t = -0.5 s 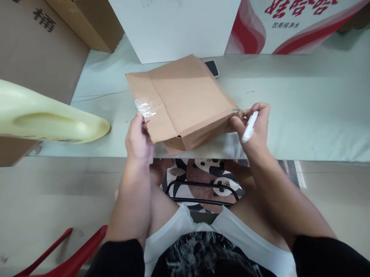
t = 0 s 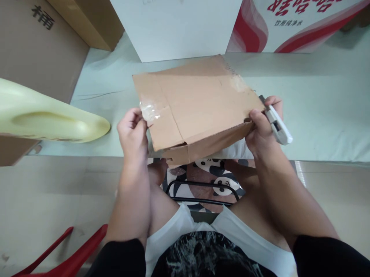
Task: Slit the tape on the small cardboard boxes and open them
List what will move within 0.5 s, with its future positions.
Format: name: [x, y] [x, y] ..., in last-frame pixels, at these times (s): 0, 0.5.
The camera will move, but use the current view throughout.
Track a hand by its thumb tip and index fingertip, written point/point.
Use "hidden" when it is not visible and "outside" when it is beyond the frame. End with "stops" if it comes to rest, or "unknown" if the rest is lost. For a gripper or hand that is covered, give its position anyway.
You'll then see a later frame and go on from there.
small brown cardboard box: [197, 106] [177, 111]
white utility knife: [276, 123] [265, 126]
right hand: [249, 113]/[261, 107] [235, 122]/[250, 109]

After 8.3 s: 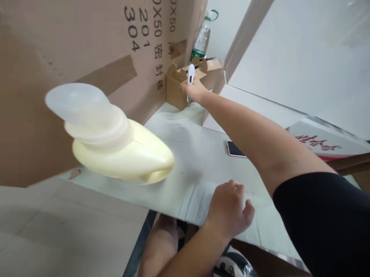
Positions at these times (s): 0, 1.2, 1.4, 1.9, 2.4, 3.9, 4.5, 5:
small brown cardboard box: [203, 75] [315, 220] [313, 221] [322, 217] [304, 204] [301, 181] [297, 204] [314, 219]
white utility knife: [191, 78] outside outside outside outside [361, 255] outside outside
left hand: [246, 203]/[244, 197] [295, 203]/[269, 189] [288, 210]/[263, 197] [286, 212]/[253, 184] [278, 207]/[274, 179] [259, 198]/[245, 173] [260, 199]/[244, 196] [310, 243]/[311, 228]
right hand: [178, 88]/[182, 85] outside/[358, 260] [361, 267]/[361, 268] [369, 267]/outside [326, 233]/[364, 225] [349, 254]/[330, 214] outside/[347, 238] outside/[365, 249]

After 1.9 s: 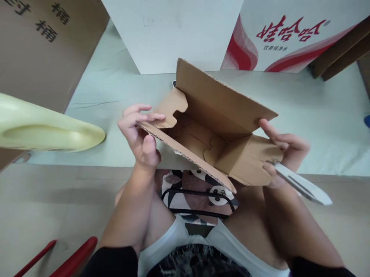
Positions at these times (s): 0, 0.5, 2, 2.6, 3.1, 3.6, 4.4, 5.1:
small brown cardboard box: [208, 131] [204, 124] [203, 98] [218, 127] [202, 135] [208, 137] stops
white utility knife: [301, 184] [275, 151] [259, 156] [281, 160] [274, 163] [256, 128] [266, 132] [268, 129]
left hand: [153, 137]/[147, 121] [175, 137]/[157, 106] [150, 133]/[161, 113] [189, 136]/[186, 138] [185, 159]/[206, 145] [201, 174]/[218, 150] [202, 171]/[216, 151] [202, 171]/[217, 150]
right hand: [258, 164]/[274, 145] [240, 146]/[271, 125] [250, 159]/[241, 126] [290, 156]/[249, 145] [288, 150]/[240, 148] [211, 130]/[220, 116] [224, 122]/[223, 126] [220, 124]/[222, 130]

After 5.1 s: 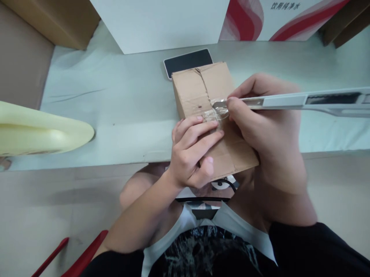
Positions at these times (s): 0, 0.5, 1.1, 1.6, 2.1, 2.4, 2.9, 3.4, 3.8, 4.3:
small brown cardboard box: [213, 119] [213, 119] [213, 120] [213, 119] [214, 120] [215, 120] [215, 121] [214, 122] [188, 87] [200, 82]
white utility knife: [295, 102] [295, 111] [301, 114] [297, 119] [301, 112] [316, 113] [317, 102] [334, 126] [265, 118] [257, 130]
left hand: [211, 160]/[226, 135] [209, 159]/[226, 135] [210, 159]/[224, 134] [209, 160]/[225, 135] [209, 160]/[225, 136] [207, 161]/[221, 132] [208, 160]/[221, 131] [197, 161]/[218, 142] [167, 125]/[173, 103] [168, 124]/[168, 93]
right hand: [228, 102]/[232, 109] [220, 102]/[225, 108] [219, 107]/[224, 113] [222, 109]/[228, 115] [228, 105]/[238, 127] [231, 106]/[242, 129] [227, 116]/[243, 139] [325, 83]/[287, 88] [245, 98]/[243, 100] [231, 119]/[240, 107]

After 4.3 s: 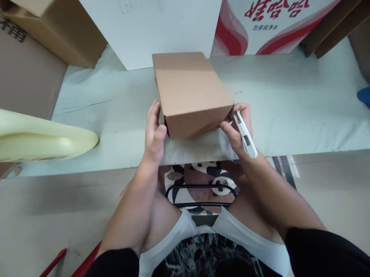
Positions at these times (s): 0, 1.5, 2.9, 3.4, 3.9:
small brown cardboard box: [191, 94] [181, 93] [193, 108] [182, 117] [183, 118]
white utility knife: [245, 134] [237, 131] [278, 124] [266, 128] [243, 129]
left hand: [164, 131]/[164, 104] [150, 125]/[167, 107] [164, 128]/[162, 117] unknown
right hand: [220, 124]/[230, 114] [212, 127]/[228, 113] [246, 109]/[257, 111] [240, 113]/[249, 112] [219, 123]/[237, 114]

